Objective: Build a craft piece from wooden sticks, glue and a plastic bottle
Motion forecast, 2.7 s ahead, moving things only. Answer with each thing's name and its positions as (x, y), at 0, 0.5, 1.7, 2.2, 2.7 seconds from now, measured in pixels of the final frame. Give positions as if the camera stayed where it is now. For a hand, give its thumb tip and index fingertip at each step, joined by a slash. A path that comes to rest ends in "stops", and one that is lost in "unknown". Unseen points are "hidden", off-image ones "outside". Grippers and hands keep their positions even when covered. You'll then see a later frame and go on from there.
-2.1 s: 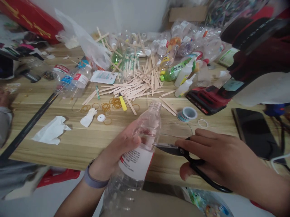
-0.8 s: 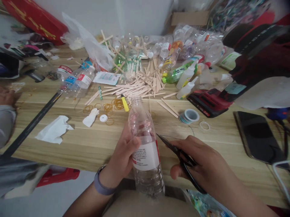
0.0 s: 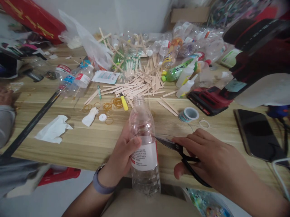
clear plastic bottle with red and white label: (145, 153) (144, 153) (144, 155) (148, 155) (137, 156)
black scissors: (183, 153) (185, 157) (188, 163) (185, 165) (185, 152)
left hand: (143, 135)/(142, 114) (143, 133)/(143, 114) (145, 135)/(147, 116) (146, 140)/(143, 117) (142, 130)/(149, 123)
right hand: (172, 171)/(171, 143) (172, 165)/(174, 147) (173, 173)/(175, 155) (165, 162)/(166, 161) (178, 161)/(175, 140)

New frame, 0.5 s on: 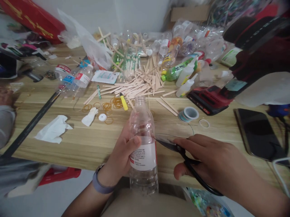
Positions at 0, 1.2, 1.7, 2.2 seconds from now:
clear plastic bottle with red and white label: (144, 153) (144, 155) (148, 154) (137, 156)
black scissors: (185, 157) (188, 162) (185, 165) (185, 152)
left hand: (143, 133)/(143, 114) (144, 135)/(146, 116) (146, 140)/(143, 116) (141, 130)/(149, 123)
right hand: (171, 165)/(174, 146) (173, 173)/(175, 155) (165, 162)/(165, 161) (177, 161)/(175, 139)

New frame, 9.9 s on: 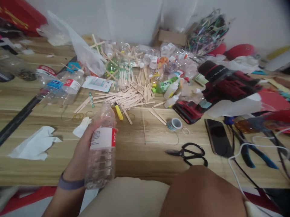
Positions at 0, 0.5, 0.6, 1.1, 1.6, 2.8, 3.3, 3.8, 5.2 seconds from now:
clear plastic bottle with red and white label: (102, 145) (105, 140) (105, 139) (115, 144) (119, 142) (136, 142) (135, 145) (141, 150) (140, 149)
thin white string: (164, 142) (143, 135) (144, 135) (142, 135) (143, 133) (165, 131) (173, 125) (177, 122) (177, 129)

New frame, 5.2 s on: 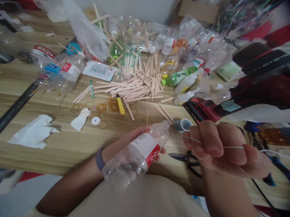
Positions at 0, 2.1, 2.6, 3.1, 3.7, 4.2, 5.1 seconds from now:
clear plastic bottle with red and white label: (140, 153) (136, 157) (135, 158) (135, 157) (134, 158) (135, 158) (136, 159)
thin white string: (190, 138) (164, 146) (164, 150) (162, 153) (165, 149) (164, 154) (163, 150)
left hand: (149, 127)/(161, 140) (144, 128)/(153, 144) (145, 128)/(155, 147) stops
right hand: (264, 153)/(238, 162) (166, 148)/(162, 151) (167, 152)/(163, 154) (166, 154)/(162, 157) (168, 152)/(165, 155) (166, 155)/(165, 159) (165, 151)/(163, 154)

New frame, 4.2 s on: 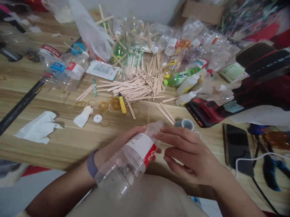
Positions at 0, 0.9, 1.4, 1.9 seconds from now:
clear plastic bottle with red and white label: (135, 155) (136, 157) (136, 159) (138, 163)
thin white string: (164, 152) (163, 148) (162, 145) (158, 139)
left hand: (145, 126)/(154, 144) (148, 128)/(154, 144) (149, 129)/(156, 147) (151, 133)/(155, 136)
right hand: (167, 153)/(165, 157) (165, 149)/(163, 152) (166, 147)/(165, 151) (161, 141)/(163, 148)

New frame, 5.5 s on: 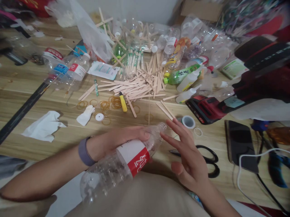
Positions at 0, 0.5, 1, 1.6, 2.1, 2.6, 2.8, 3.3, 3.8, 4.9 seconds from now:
clear plastic bottle with red and white label: hidden hidden (111, 163) (107, 171) (102, 172) (130, 144) (134, 136) (113, 136) (120, 133) (101, 127)
thin white string: (162, 139) (169, 129) (168, 132) (161, 149) (158, 151) (152, 140) (152, 119) (144, 128) (143, 138) (156, 127)
right hand: (172, 170)/(161, 133) (185, 138)/(178, 130) (177, 135)/(171, 133) (168, 157)/(159, 160) (166, 154)/(163, 155) (155, 129)/(153, 131) (154, 119)/(153, 119) (154, 131)/(152, 131) (147, 107)/(152, 109) (158, 113)/(156, 115)

